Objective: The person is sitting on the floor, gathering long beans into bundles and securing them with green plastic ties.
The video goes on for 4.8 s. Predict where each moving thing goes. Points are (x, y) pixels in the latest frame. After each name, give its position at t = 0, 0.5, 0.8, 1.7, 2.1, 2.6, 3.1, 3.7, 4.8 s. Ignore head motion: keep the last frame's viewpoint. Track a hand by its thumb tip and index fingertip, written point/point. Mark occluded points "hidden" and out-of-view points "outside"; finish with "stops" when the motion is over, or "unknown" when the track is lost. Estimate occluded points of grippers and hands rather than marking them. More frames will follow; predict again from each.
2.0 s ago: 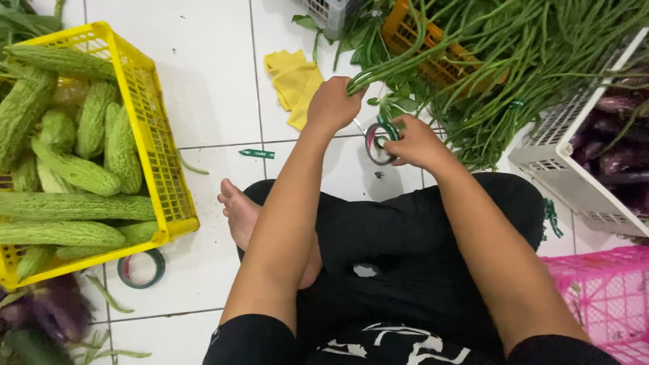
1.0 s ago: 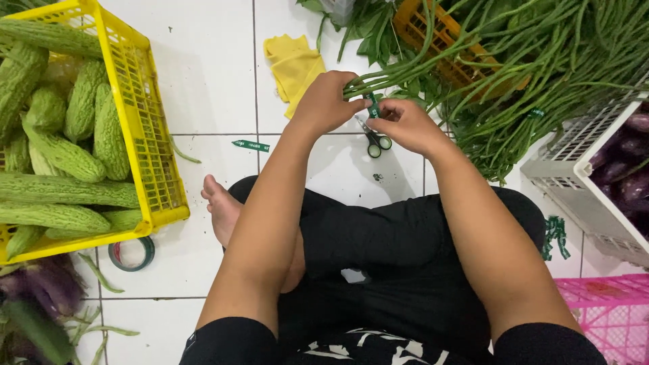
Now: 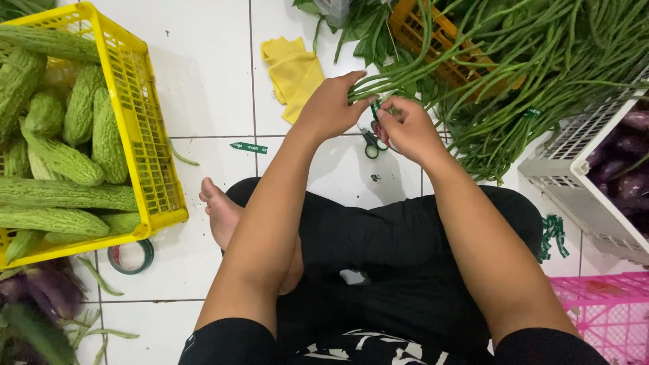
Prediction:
left hand: (365, 101)/(363, 84) (364, 101)/(361, 108) (356, 106)/(362, 110) (363, 101)/(363, 103) (370, 98)/(368, 99) (368, 93)/(370, 92) (364, 91)/(365, 104) (368, 90)/(377, 106) (373, 82)/(375, 93)
right hand: (380, 114)/(376, 112) (380, 109)/(372, 109) (383, 111)/(374, 110) (382, 108)/(373, 102) (383, 105)/(375, 102) (388, 107)/(383, 106) (382, 103)/(377, 103) stops

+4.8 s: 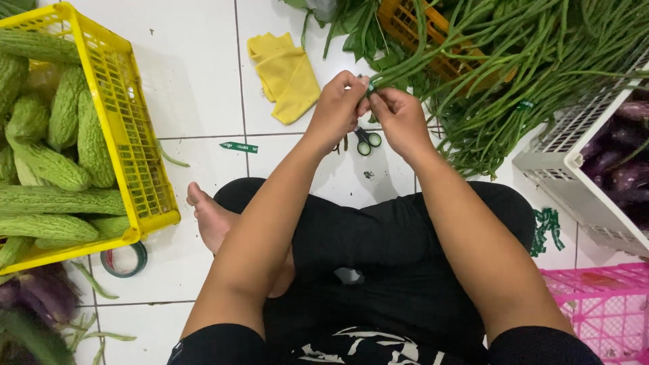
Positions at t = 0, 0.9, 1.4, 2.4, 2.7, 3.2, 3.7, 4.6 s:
green tape roll: hidden (369, 79) (375, 70) (397, 115) (396, 118) (387, 115) (371, 111) (357, 123)
bundle of long beans: (414, 64) (436, 60) (439, 65) (415, 65) (414, 63) (417, 67) (410, 70) (410, 72)
left hand: (363, 80)/(366, 91) (378, 117)/(376, 104) (375, 112)/(365, 127) (360, 87)/(369, 93) (358, 88)/(369, 89) (383, 99)/(376, 88) (366, 94)/(364, 87) (363, 94)/(361, 89)
right hand: (373, 97)/(365, 98) (375, 81)/(372, 72) (380, 75)/(380, 55) (395, 140)/(386, 133) (392, 144)/(377, 130) (378, 120)/(378, 129) (371, 120)/(368, 135) (378, 142)/(379, 142)

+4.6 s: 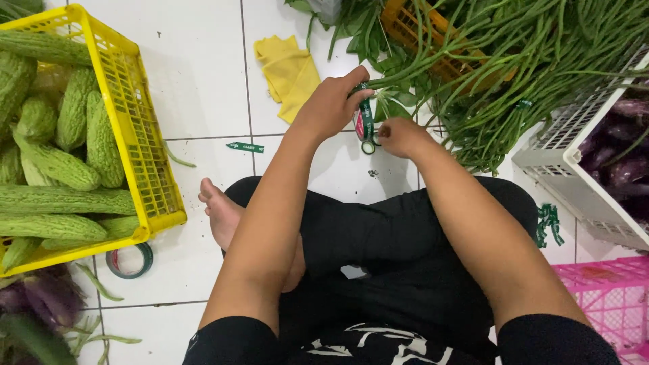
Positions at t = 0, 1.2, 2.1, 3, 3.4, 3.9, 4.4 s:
green tape roll: (364, 120) (354, 113) (355, 120) (344, 116) (348, 115) (357, 118) (351, 123)
black and green scissors: (371, 143) (394, 115) (387, 105) (394, 114) (367, 140) (380, 137) (380, 137)
bundle of long beans: (416, 69) (405, 75) (406, 79) (401, 68) (403, 65) (403, 63) (404, 71)
left hand: (370, 90)/(368, 86) (359, 91)/(356, 87) (359, 98)/(366, 86) (351, 86)/(350, 88) (355, 84)/(354, 84) (355, 80)/(350, 82) (348, 83)/(349, 83)
right hand: (381, 139)/(382, 139) (403, 137)/(402, 110) (398, 118)/(399, 97) (412, 130)/(407, 122) (373, 134)/(376, 120) (362, 128)/(366, 128) (359, 133)/(363, 130)

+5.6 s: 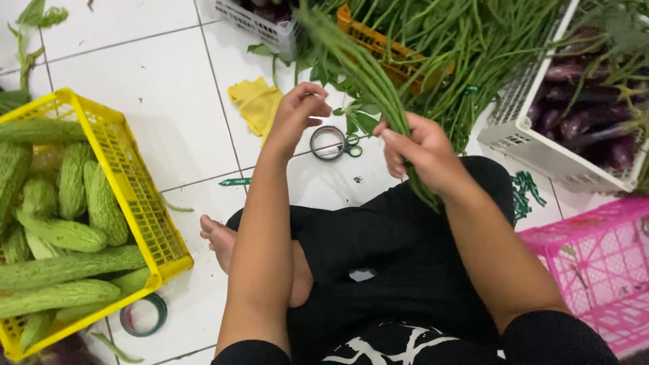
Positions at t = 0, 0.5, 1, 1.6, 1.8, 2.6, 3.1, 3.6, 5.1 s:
left hand: (322, 99)/(324, 95) (308, 108)/(317, 109) (307, 115)/(316, 114) (319, 115)/(324, 119) (325, 120)/(324, 122) (366, 94)/(367, 87) (441, 10)/outside (446, 6)/outside (379, 152)/(379, 144)

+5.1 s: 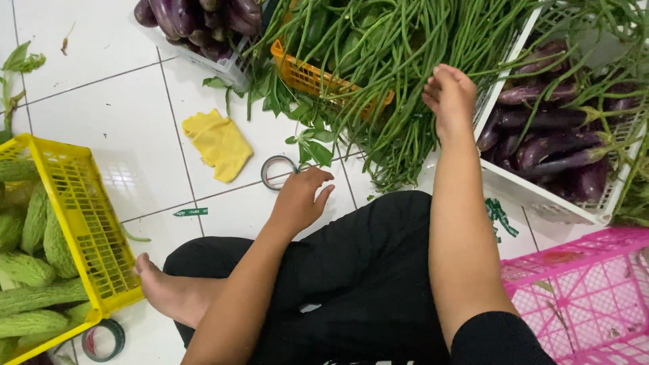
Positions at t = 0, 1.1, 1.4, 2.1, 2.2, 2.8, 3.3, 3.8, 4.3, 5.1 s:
bundle of long beans: (487, 72) (370, 115) (360, 111) (376, 135) (375, 126) (364, 112) (354, 118) (368, 133) (376, 132) (348, 119)
left hand: (330, 187)/(331, 178) (321, 161)/(334, 157) (321, 160)/(330, 156) (331, 190)/(344, 193) (323, 176)/(337, 176) (326, 162)/(339, 162) (318, 157)/(334, 160) (333, 181)/(342, 187) (325, 186)/(325, 194) (322, 158)/(325, 167)
right hand: (438, 72)/(437, 68) (351, 164)/(357, 167) (321, 175)/(328, 175) (408, 73)/(412, 45) (417, 72)/(413, 56) (396, 113)/(408, 113) (326, 170)/(335, 165) (371, 93)/(365, 96) (383, 79)/(376, 58) (404, 114)/(412, 114)

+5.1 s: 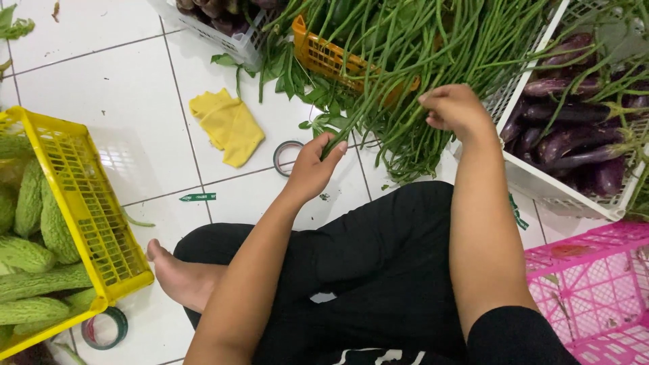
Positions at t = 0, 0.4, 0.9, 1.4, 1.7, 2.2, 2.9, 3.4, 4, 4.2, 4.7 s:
bundle of long beans: (373, 101) (386, 112) (386, 109) (378, 105) (379, 106) (390, 137) (436, 115) (379, 65) (340, 83) (334, 87) (336, 90)
left hand: (343, 141)/(344, 152) (360, 160)/(356, 159) (350, 154)/(346, 164) (336, 141)/(342, 154) (341, 148)/(347, 161) (370, 203)/(359, 205) (344, 200)/(331, 210) (326, 142)/(327, 159) (315, 124)/(322, 144) (313, 123)/(320, 143) (327, 128)/(330, 149)
right hand: (423, 100)/(429, 101) (386, 118)/(389, 119) (384, 102)/(385, 112) (401, 93)/(393, 101) (410, 78)/(395, 100) (389, 74)/(359, 98) (541, 47)/(512, 37) (409, 35)/(434, 25) (396, 85)/(402, 92) (391, 97)/(392, 106) (325, 160)/(332, 166)

